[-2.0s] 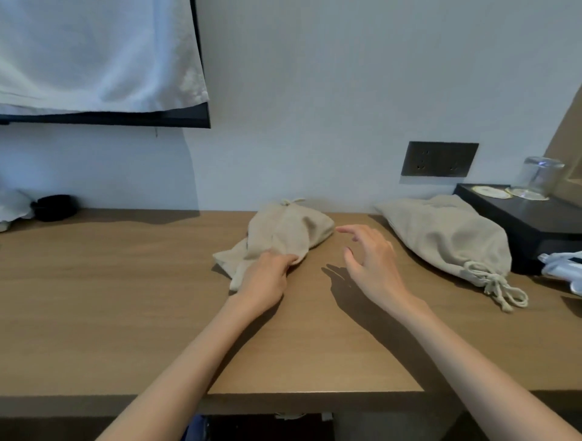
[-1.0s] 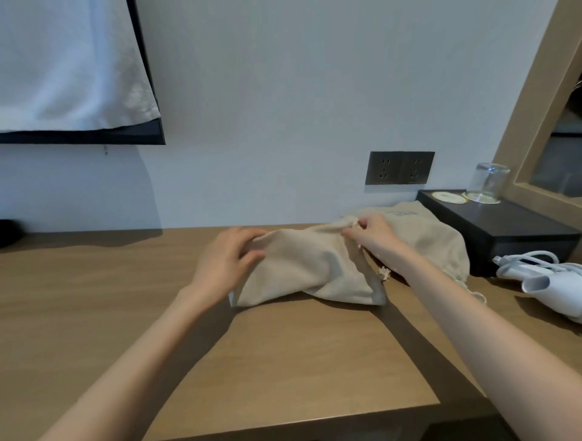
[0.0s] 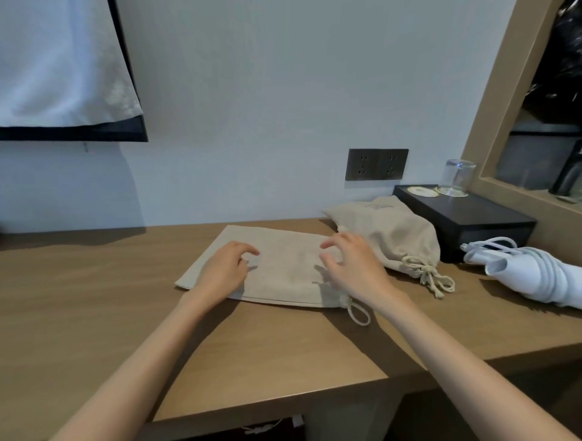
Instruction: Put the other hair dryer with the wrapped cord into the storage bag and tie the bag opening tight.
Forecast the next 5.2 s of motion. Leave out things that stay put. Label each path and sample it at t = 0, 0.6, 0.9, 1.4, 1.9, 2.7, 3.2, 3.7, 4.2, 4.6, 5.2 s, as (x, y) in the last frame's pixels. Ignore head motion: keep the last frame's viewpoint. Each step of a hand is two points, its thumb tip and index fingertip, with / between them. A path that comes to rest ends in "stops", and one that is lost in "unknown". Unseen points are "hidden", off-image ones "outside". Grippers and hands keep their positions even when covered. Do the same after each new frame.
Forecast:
beige drawstring storage bag: (273, 266) (267, 263) (255, 258) (255, 258) (255, 258) (255, 258) (255, 258) (249, 256) (231, 251) stops
white hair dryer with wrapped cord: (538, 275) (538, 275) (538, 275) (538, 275) (538, 275) (525, 275) (511, 276) (393, 256) (362, 259) (334, 244) (328, 251)
left hand: (239, 257)/(257, 252) (260, 248)/(262, 239) (247, 244)/(248, 237) (309, 240)/(315, 228) (419, 241)/(428, 230) (457, 261)/(461, 234) (420, 248)/(427, 228) (327, 273)/(311, 264) (292, 230)/(292, 231) (302, 234)/(304, 235) (310, 242)/(311, 244)
right hand: (322, 250)/(321, 244) (288, 269)/(292, 252) (283, 262)/(285, 248) (357, 238)/(354, 221) (479, 250)/(481, 227) (518, 294)/(531, 244) (501, 300)/(530, 249) (390, 278)/(398, 228) (372, 281)/(360, 235) (336, 273)/(336, 223) (322, 273)/(325, 223)

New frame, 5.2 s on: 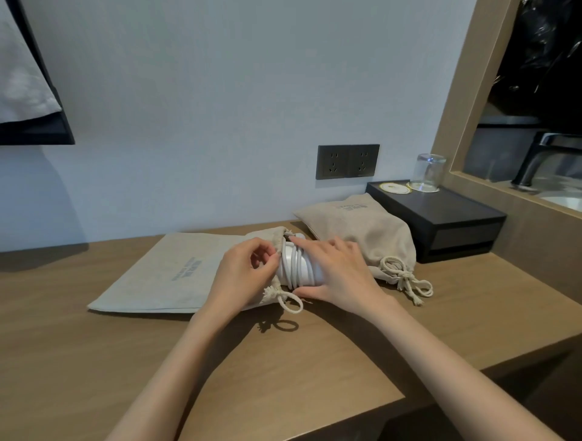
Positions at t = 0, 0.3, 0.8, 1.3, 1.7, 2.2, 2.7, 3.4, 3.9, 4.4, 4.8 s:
beige drawstring storage bag: (189, 271) (189, 271) (187, 264) (165, 284) (171, 273) (194, 262) (238, 233) (260, 237) (261, 240) (266, 241) (271, 243)
white hair dryer with wrapped cord: (298, 264) (302, 265) (286, 269) (278, 263) (274, 275) (274, 275) (281, 273) (280, 271) (255, 274) (262, 271) (272, 271)
left hand: (277, 255)/(279, 257) (276, 254)/(277, 257) (274, 248)/(275, 247) (264, 259)/(266, 262) (258, 265)/(259, 268) (262, 269)/(252, 269) (293, 300)/(284, 256) (291, 279)/(286, 240) (267, 300)/(245, 240) (263, 281)/(236, 267) (266, 272)/(240, 278)
right hand: (293, 288)/(294, 232) (312, 290)/(319, 246) (277, 293)/(294, 248) (270, 283)/(283, 244) (311, 238)/(297, 231) (275, 246)/(268, 236) (302, 258)/(301, 253) (318, 261)/(315, 262) (314, 274)/(313, 271) (316, 269)/(312, 267) (330, 256)/(326, 251)

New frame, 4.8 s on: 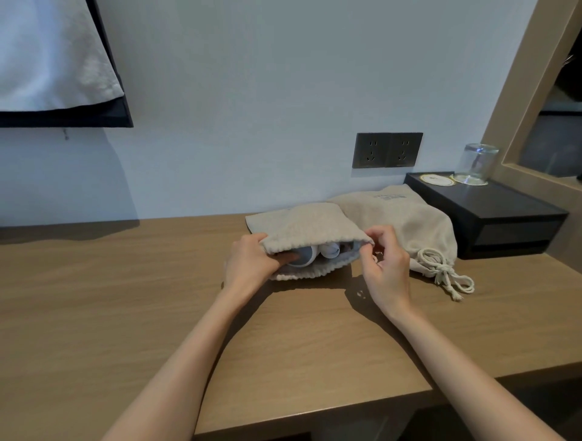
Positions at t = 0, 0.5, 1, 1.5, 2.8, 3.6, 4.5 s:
beige drawstring storage bag: (305, 229) (299, 227) (293, 227) (302, 233) (304, 226) (313, 192) (349, 280)
left hand: (300, 255)/(275, 259) (281, 243)/(281, 239) (268, 242)/(283, 239) (267, 265)/(305, 240) (284, 273)/(298, 255) (243, 129)/(268, 112) (354, 318)/(339, 266)
right hand: (365, 243)/(362, 238) (298, 254)/(301, 227) (313, 234)/(317, 227) (343, 263)/(350, 263) (352, 278)/(339, 272) (377, 125)/(367, 131) (430, 238)/(414, 247)

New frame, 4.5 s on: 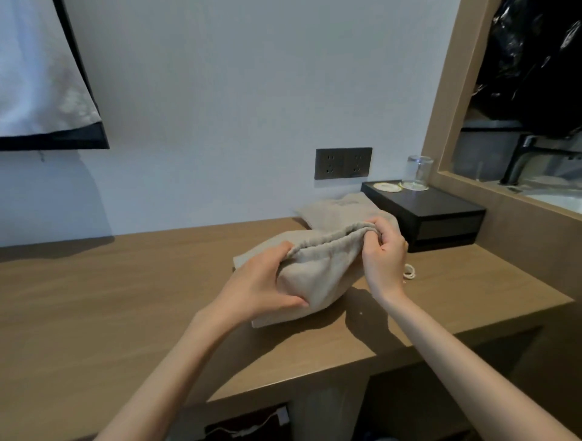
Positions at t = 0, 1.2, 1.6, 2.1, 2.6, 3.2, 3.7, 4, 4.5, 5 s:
beige drawstring storage bag: (307, 271) (265, 223) (265, 226) (267, 226) (269, 230) (272, 228) (270, 228) (271, 228) (270, 230) (270, 233)
left hand: (311, 300)/(299, 260) (257, 262)/(267, 234) (253, 261)/(255, 234) (240, 242)/(240, 241) (249, 230)/(251, 233) (248, 232)/(255, 231) (221, 216)/(224, 215) (239, 222)/(239, 222) (226, 212)/(230, 217) (225, 226)/(228, 227)
right hand: (370, 232)/(358, 240) (321, 246)/(309, 234) (296, 251)/(284, 245) (262, 256)/(260, 253) (252, 263)/(257, 255) (265, 251)/(265, 247) (270, 245)/(261, 231) (261, 248)/(260, 237) (271, 246)/(269, 251) (279, 252)/(280, 255)

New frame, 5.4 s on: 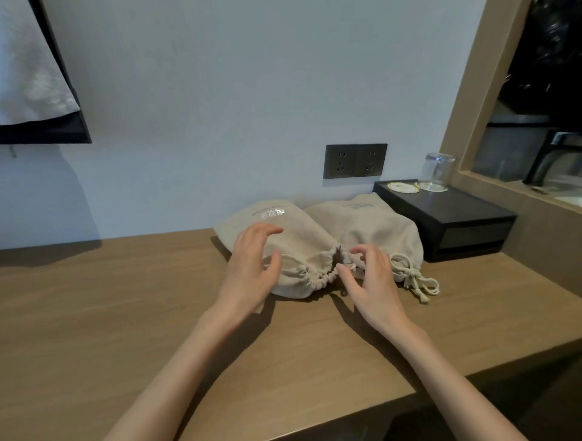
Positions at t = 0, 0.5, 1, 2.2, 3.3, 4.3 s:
beige drawstring storage bag: (282, 244) (277, 239) (276, 238) (273, 239) (273, 247) (267, 246)
left hand: (278, 249)/(283, 228) (334, 273)/(345, 248) (331, 282)/(346, 266) (304, 276)/(304, 274) (262, 280)/(265, 255) (260, 256)/(253, 273)
right hand: (341, 265)/(347, 253) (361, 268)/(360, 271) (348, 276)/(346, 277) (362, 280)/(355, 275) (322, 283)/(321, 266) (300, 275)/(315, 266)

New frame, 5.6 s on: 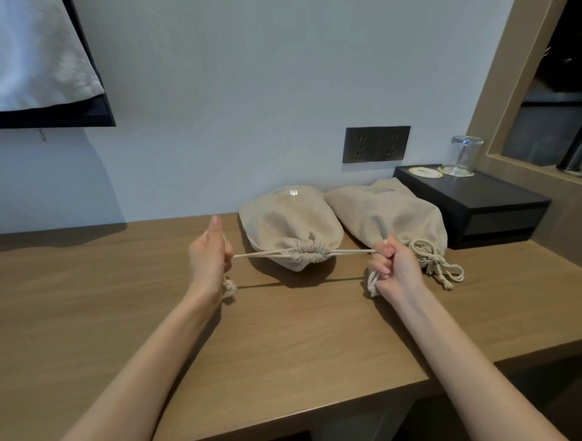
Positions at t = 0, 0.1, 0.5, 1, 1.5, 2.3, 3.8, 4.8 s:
beige drawstring storage bag: (291, 225) (292, 226) (293, 226) (293, 234) (296, 236) (296, 237) (297, 223) (297, 225)
left hand: (216, 217)/(225, 249) (220, 216)/(227, 248) (264, 215)/(283, 203) (271, 227)/(290, 226) (267, 245)/(264, 280) (271, 282)/(284, 256) (323, 230)/(345, 228) (337, 243)/(331, 259)
right hand: (386, 235)/(387, 245) (389, 235)/(390, 248) (358, 223)/(352, 225) (355, 237)/(352, 247) (373, 255)/(376, 262) (355, 274)/(343, 263) (324, 250)/(313, 249) (335, 248)/(325, 246)

